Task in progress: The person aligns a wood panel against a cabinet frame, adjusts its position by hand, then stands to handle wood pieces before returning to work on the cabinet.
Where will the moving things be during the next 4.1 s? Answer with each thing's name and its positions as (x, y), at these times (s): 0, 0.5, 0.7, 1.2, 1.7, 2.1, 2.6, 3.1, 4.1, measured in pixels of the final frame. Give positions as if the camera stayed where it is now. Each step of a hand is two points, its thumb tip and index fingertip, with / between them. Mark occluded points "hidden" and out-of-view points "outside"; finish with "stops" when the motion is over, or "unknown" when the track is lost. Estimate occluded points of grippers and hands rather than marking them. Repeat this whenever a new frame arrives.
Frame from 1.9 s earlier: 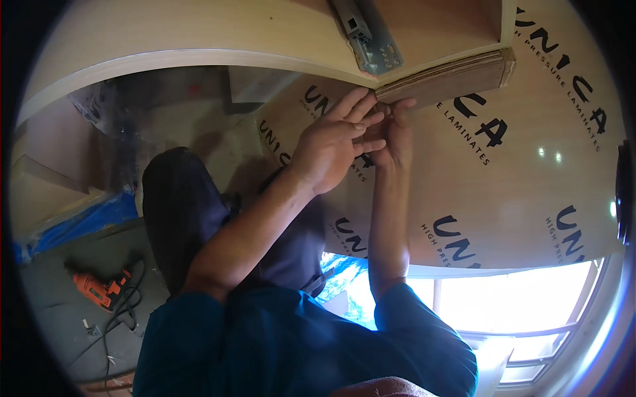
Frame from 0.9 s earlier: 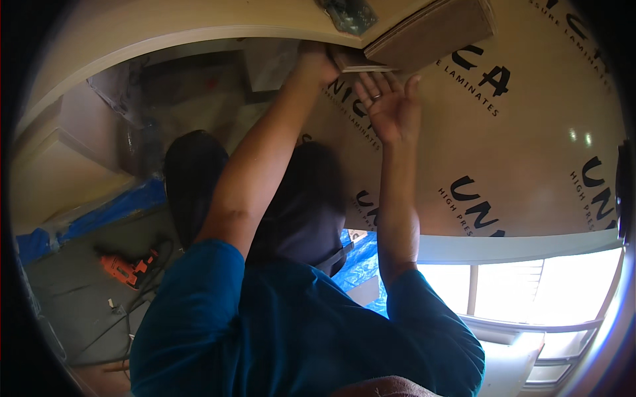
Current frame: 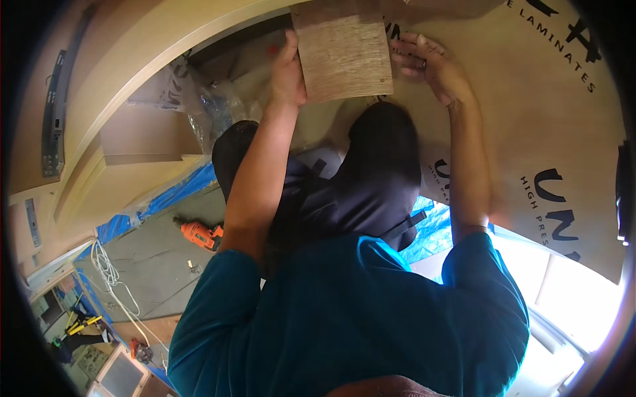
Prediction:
small plywood panel: (342, 50) (344, 71) (354, 66) (360, 113) (314, 249) outside hidden outside outside
left hand: (283, 33)/(318, 30) (297, 45)/(324, 45) (319, 34)/(348, 42) (319, 83)/(350, 89) (188, 146)/(277, 151) (111, 291)/(209, 295) outside outside/(390, 390) outside
right hand: (417, 37)/(401, 38) (399, 53)/(392, 43) (399, 51)/(400, 39) (401, 91)/(399, 83) (499, 173)/(475, 75) unknown

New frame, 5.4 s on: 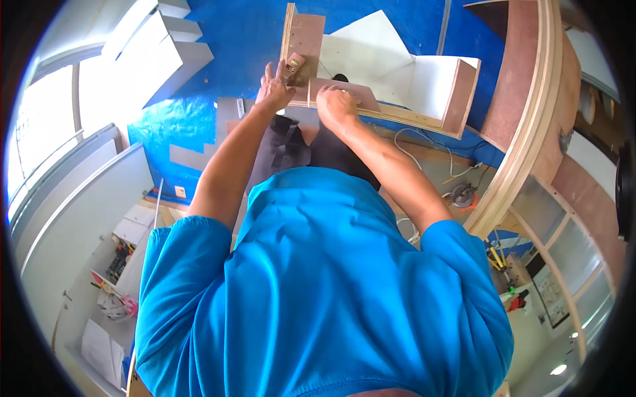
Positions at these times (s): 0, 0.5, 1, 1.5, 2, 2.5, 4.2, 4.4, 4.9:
small plywood panel: (345, 96) (329, 84) (297, 90) (301, 93) stops
small wooden hand plane: (294, 67) (271, 67) (241, 76) (255, 91) (267, 87) (268, 95) (269, 88) (272, 84) (273, 84)
left hand: (293, 90)/(280, 60) (273, 70)/(269, 63) (236, 66)/(249, 68) (255, 94)/(260, 90) (266, 85)/(268, 82) (267, 101)/(268, 96) (268, 81)/(270, 79) (271, 73)/(276, 80) (271, 71)/(276, 74)
right hand: (328, 99)/(331, 90) (320, 91)/(318, 78) (282, 96)/(282, 84) (290, 105)/(287, 83) (291, 107)/(289, 86) stops

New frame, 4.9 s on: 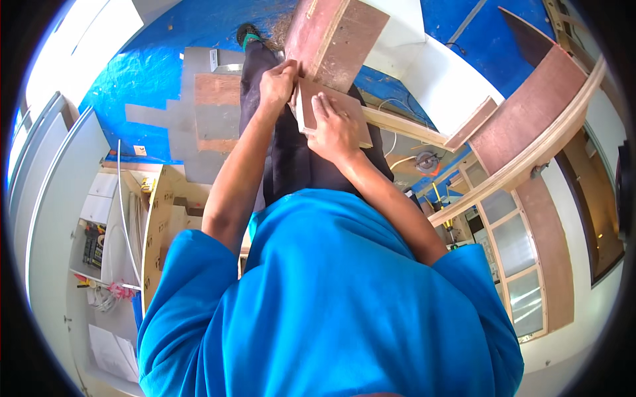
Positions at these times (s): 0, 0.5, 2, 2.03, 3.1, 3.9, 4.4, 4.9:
small wooden hand plane: (292, 84) (294, 85) (296, 123) (295, 123) (295, 91) (299, 90) (294, 91) (292, 87)
left hand: (292, 66)/(296, 67) (297, 72)/(295, 65) (292, 129)/(291, 111) (294, 122)/(293, 107) (295, 74)/(298, 70) (300, 81)/(299, 68) (295, 75)/(297, 74) (292, 68)/(295, 69)

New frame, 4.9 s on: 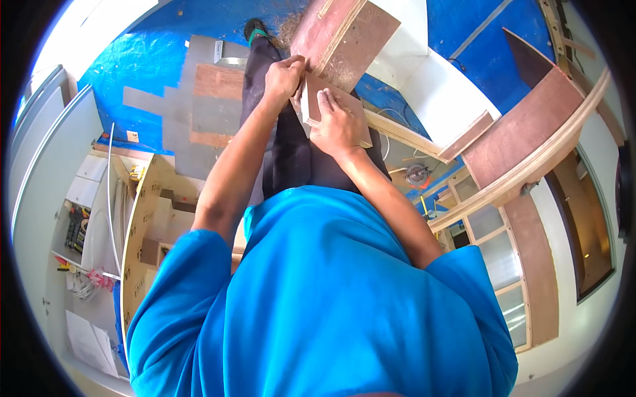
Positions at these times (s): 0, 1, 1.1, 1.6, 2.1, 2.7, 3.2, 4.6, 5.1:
small wooden hand plane: (297, 81) (302, 92) (303, 109) (306, 101) (303, 88) (301, 80) (302, 87) (297, 91) (304, 96)
left hand: (301, 62)/(302, 64) (301, 91)/(302, 80) (301, 115)/(301, 97) (303, 106)/(303, 87) (305, 82)/(304, 73) (304, 64)/(301, 61) (301, 74)/(306, 77) (295, 90)/(298, 80) (305, 100)/(300, 87)

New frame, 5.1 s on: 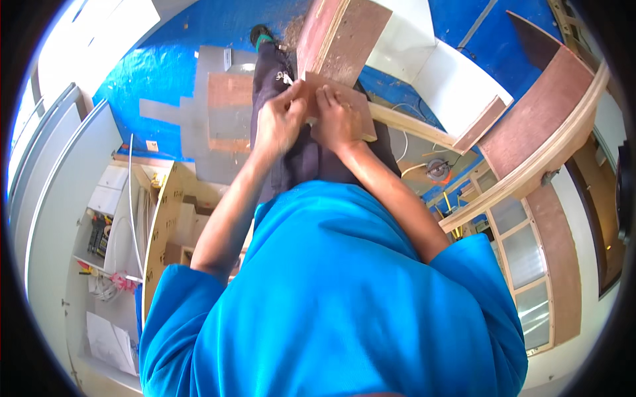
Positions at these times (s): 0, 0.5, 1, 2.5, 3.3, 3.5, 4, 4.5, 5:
small plywood panel: (339, 105) (340, 105) (339, 105) (330, 107) (329, 97) (334, 99) (331, 60) (319, 76) (322, 104)
small wooden hand plane: (300, 96) (299, 110) (298, 104) (278, 98) (279, 65) (253, 61) (248, 87) (261, 99) (282, 113)
left hand: (300, 100)/(296, 88) (299, 118)/(297, 101) (299, 110)/(296, 96) (267, 94)/(281, 90) (264, 64)/(284, 58) (241, 58)/(255, 51) (235, 85)/(246, 81) (252, 92)/(257, 86) (280, 119)/(280, 102)
right hand: (319, 120)/(321, 91) (320, 120)/(321, 91) (321, 119)/(323, 88) (301, 140)/(312, 91) (344, 107)/(350, 75) (340, 99)/(345, 86) (347, 50)/(343, 41) (330, 93)/(334, 72) (326, 124)/(316, 93)

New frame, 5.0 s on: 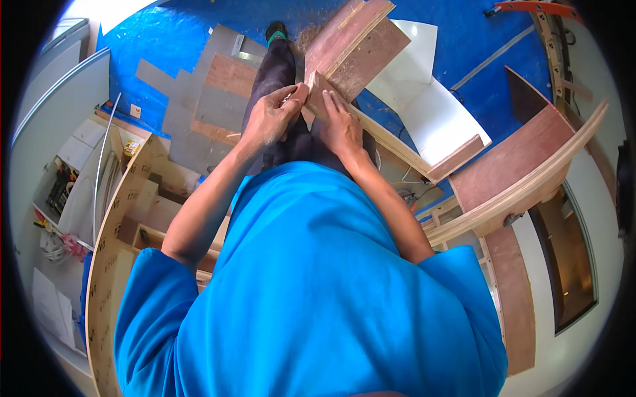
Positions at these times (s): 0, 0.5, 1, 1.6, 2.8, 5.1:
small plywood panel: (329, 103) (328, 108) (331, 106) (334, 104) (331, 101) (347, 148)
small wooden hand plane: (297, 97) (310, 78) (308, 73) (309, 85) (303, 97) hidden
left hand: (296, 100)/(296, 88) (314, 72)/(317, 71) (309, 67)/(308, 67) (307, 86)/(312, 82) (307, 94)/(302, 88) (286, 136)/(301, 122)
right hand: (326, 122)/(327, 92) (324, 127)/(325, 98) (326, 127)/(325, 98) (325, 128)/(327, 95) (326, 125)/(327, 95) (364, 161)/(352, 126)

